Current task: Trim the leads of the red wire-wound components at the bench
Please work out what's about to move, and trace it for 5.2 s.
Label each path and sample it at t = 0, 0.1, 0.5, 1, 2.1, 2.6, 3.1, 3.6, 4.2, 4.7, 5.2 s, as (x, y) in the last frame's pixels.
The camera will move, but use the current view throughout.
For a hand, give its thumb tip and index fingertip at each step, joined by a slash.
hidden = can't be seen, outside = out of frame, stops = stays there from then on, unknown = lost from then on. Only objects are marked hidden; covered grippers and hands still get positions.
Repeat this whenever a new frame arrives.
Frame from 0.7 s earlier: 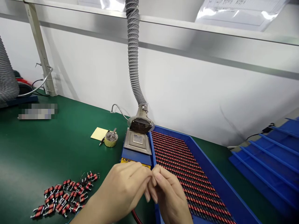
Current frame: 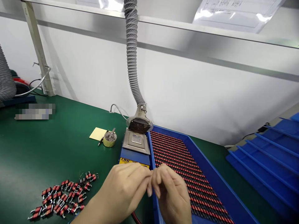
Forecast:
pair of red wire-wound components: hidden (133, 181) (135, 182) (135, 178) (134, 177) (135, 179) (135, 180) (135, 163) (132, 168) (133, 172) (132, 168)
left hand: (146, 176)/(149, 184) (146, 174)/(149, 182) (147, 177)/(149, 185) (146, 174)/(147, 182) (148, 175)/(148, 185) (148, 180)/(151, 189) (150, 178)/(149, 188) (144, 167)/(144, 150) (135, 153)/(135, 158) (139, 161)/(140, 162) (115, 140)/(116, 141)
right hand: (162, 168)/(158, 190) (164, 172)/(157, 183) (153, 175)/(150, 181) (151, 176)/(148, 177) (151, 178)/(151, 176) (155, 174)/(155, 189) (154, 179)/(153, 182) (157, 169)/(157, 177) (136, 169)/(138, 166) stops

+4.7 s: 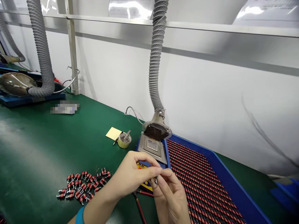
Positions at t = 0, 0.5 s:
left hand: (163, 169)/(164, 171) (141, 144)/(141, 145)

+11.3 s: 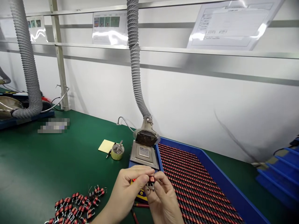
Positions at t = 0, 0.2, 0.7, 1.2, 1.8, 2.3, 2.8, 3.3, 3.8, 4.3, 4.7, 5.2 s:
pair of red wire-wound components: (151, 180) (140, 182) (147, 176) (149, 192) (145, 188) (141, 181) (136, 183) (138, 190) (137, 192) (137, 195) stops
left hand: (150, 175)/(156, 173) (140, 167)/(144, 174) (153, 181)/(150, 160) (158, 203)/(153, 166) (155, 199)/(151, 167) (147, 182)/(152, 175) (148, 181)/(148, 190) (147, 186)/(151, 193) (148, 187)/(152, 193) (148, 188)/(153, 196) (147, 186)/(151, 193) (147, 187)/(151, 195)
right hand: (154, 181)/(154, 179) (139, 183)/(143, 183) (152, 178)/(153, 176) (157, 181)/(154, 193) (152, 183)/(149, 189) (153, 181)/(152, 187) (150, 182)/(148, 185) (153, 192)/(146, 186) (153, 192)/(149, 189) (155, 192)/(150, 189) (158, 189)/(155, 188) (162, 184)/(160, 205)

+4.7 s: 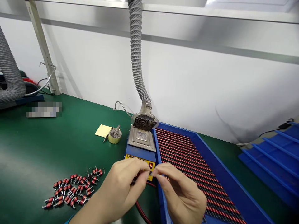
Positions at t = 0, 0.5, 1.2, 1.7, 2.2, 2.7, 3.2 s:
pair of red wire-wound components: (135, 179) (136, 181) (137, 183) (138, 185) (137, 180) (142, 163) (132, 167)
left hand: (147, 171)/(150, 178) (146, 173)/(150, 180) (149, 174)/(154, 181) (151, 177)/(154, 186) (152, 176)/(153, 186) (150, 171)/(152, 152) (131, 145)/(131, 152)
right hand: (158, 173)/(155, 173) (163, 169)/(160, 189) (157, 177)/(155, 176) (163, 172)/(157, 189) (176, 171)/(173, 178) (148, 166)/(145, 157) (136, 169)/(138, 164)

